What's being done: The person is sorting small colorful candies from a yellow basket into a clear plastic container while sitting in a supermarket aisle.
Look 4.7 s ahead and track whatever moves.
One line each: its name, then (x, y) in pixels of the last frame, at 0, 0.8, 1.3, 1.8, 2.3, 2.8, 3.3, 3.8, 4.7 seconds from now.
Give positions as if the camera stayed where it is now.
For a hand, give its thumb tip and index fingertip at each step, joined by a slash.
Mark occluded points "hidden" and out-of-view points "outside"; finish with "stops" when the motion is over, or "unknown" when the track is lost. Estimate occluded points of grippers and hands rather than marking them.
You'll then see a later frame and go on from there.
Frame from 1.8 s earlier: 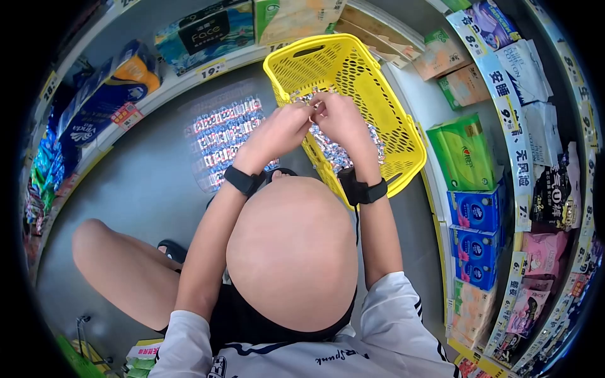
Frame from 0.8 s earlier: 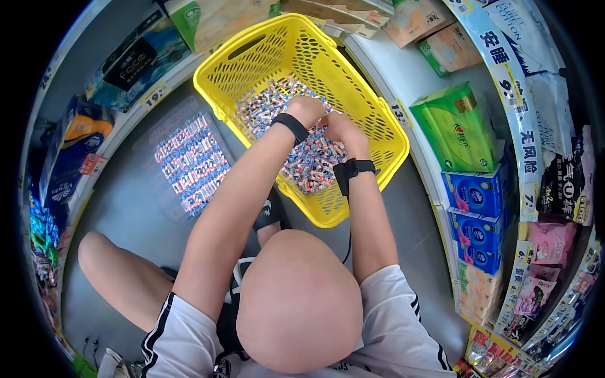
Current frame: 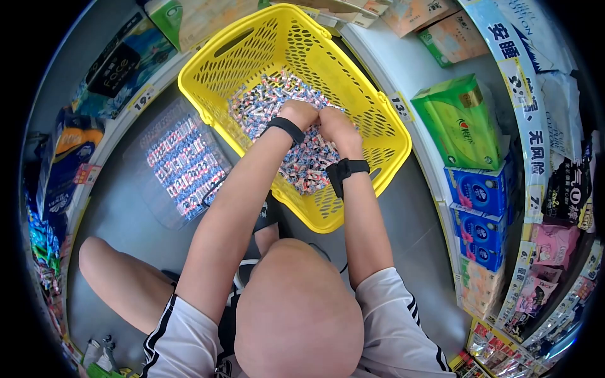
small bunch of blue-and-white wrapped candies: hidden (316, 115) (275, 105) (180, 133) (159, 166) (164, 168) (164, 168) (168, 178) (164, 172)
left hand: (304, 118)/(306, 119) (295, 120)/(311, 114) (260, 114)/(267, 110) (179, 136)/(172, 129) (163, 166)/(152, 159) (168, 175)/(156, 167) (166, 177)/(157, 172) (173, 189)/(165, 178) (179, 187)/(160, 175)
right hand: (325, 125)/(321, 120) (326, 121)/(318, 114) (289, 112)/(277, 106) (193, 124)/(186, 120) (161, 156)/(156, 152) (168, 166)/(163, 157) (165, 168)/(164, 159) (164, 165)/(159, 152) (165, 166)/(167, 162)

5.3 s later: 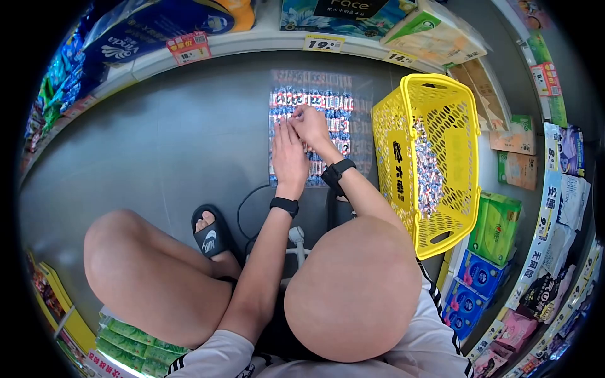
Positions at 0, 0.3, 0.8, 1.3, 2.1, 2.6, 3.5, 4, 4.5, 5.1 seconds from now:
left hand: (296, 146)/(288, 119) (298, 148)/(294, 120) (300, 150)/(302, 124) (300, 146)/(300, 126) (327, 146)/(333, 134) (407, 156)/(409, 151) (428, 171)/(424, 172) (420, 167)/(419, 164) (416, 176)/(416, 171) (423, 177)/(421, 172)
right hand: (292, 116)/(296, 114) (297, 117)/(301, 114) (318, 140)/(319, 132) (328, 148)/(327, 140) (339, 150)/(335, 140) (415, 159)/(413, 151) (417, 187)/(413, 176) (411, 193)/(403, 178) (419, 186)/(410, 176) (428, 179)/(429, 164)

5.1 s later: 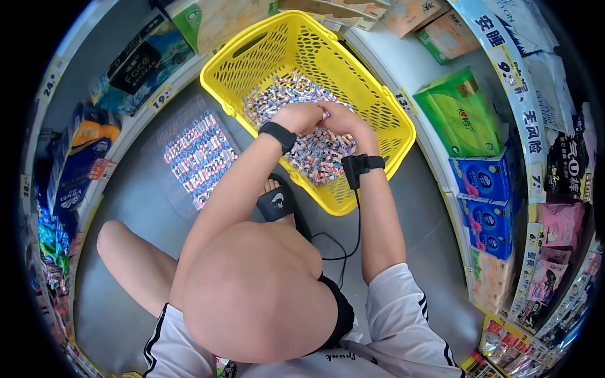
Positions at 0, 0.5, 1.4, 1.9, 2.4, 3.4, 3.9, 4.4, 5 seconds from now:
small bunch of blue-and-white wrapped candies: (325, 115) (284, 108) (191, 160) (187, 168) (184, 166) (185, 164) (186, 164) hidden hidden
left hand: (310, 126)/(307, 122) (268, 116)/(276, 104) (191, 165)/(183, 159) (192, 177)/(181, 170) (198, 180)/(179, 167) stops
right hand: (318, 123)/(313, 108) (280, 113)/(278, 108) (192, 161)/(188, 150) (185, 161)/(186, 148) (183, 161)/(183, 150) (187, 160)/(187, 155) (187, 163)/(188, 156) (183, 159)/(181, 150) (178, 159)/(174, 157)

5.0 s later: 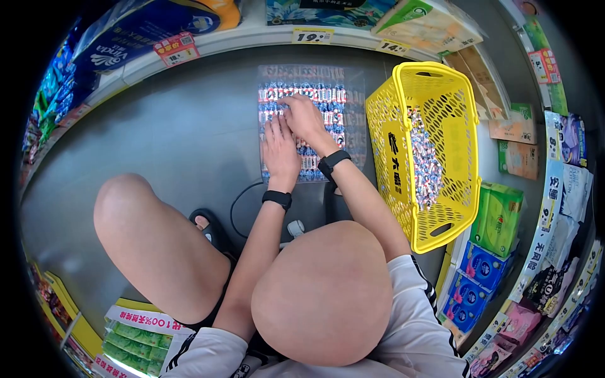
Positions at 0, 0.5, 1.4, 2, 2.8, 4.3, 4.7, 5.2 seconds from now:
left hand: (290, 147)/(281, 115) (288, 145)/(280, 116) (288, 149)/(282, 117) (288, 146)/(281, 114) (291, 151)/(281, 118) (288, 146)/(288, 117) (291, 143)/(289, 117) (303, 133)/(305, 121)
right hand: (288, 107)/(282, 101) (287, 103)/(289, 100) (280, 101)/(286, 102) (281, 99)/(286, 101) (290, 98)/(295, 98) (312, 129)/(311, 127) (313, 131)/(313, 130) (334, 139)/(329, 134)

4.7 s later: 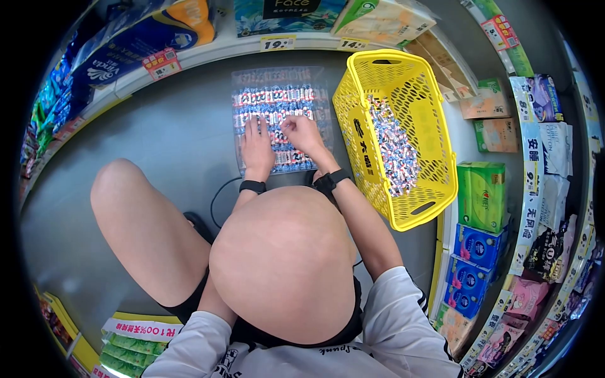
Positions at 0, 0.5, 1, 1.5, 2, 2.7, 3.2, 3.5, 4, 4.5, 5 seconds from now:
small bunch of blue-and-white wrapped candies: hidden hidden hidden hidden hidden hidden (399, 161) (397, 148) (374, 122) (308, 120) (280, 120)
left hand: (266, 140)/(261, 116) (274, 127)/(275, 117) (354, 117)/(354, 111) (402, 136)/(402, 132) (395, 148)/(392, 148) (394, 158)/(392, 157) (393, 154)/(390, 154) (389, 143)/(392, 144) (368, 124)/(371, 112) (304, 124)/(302, 115) (271, 126)/(273, 118)
right hand: (283, 126)/(283, 125) (300, 128)/(296, 124) (363, 124)/(362, 121) (409, 144)/(405, 140) (405, 160)/(403, 159) (393, 167)/(391, 166) (409, 171)/(395, 157) (403, 153)/(397, 148) (376, 125)/(380, 117) (310, 121)/(312, 114) (282, 124)/(283, 116)

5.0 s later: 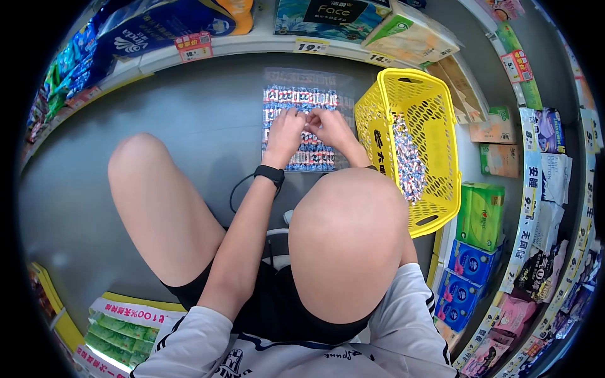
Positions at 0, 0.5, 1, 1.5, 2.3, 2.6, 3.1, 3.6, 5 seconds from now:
small bunch of blue-and-white wrapped candies: (307, 121) (293, 117) (290, 117) (288, 117) (287, 116) hidden hidden hidden hidden
left hand: (298, 125)/(301, 118) (287, 135)/(288, 120) (286, 140)/(286, 117) (284, 138)/(284, 116) (284, 137)/(284, 115) (285, 137)/(284, 115) (286, 137)/(285, 116) (298, 132)/(302, 122) (412, 164)/(409, 159)
right hand: (308, 125)/(310, 118) (296, 117)/(300, 114) (292, 117)/(295, 114) (289, 117)/(293, 117) (288, 112)/(292, 112) (286, 116)/(292, 114) (290, 113)/(294, 111) (310, 120)/(311, 119) (409, 175)/(407, 166)

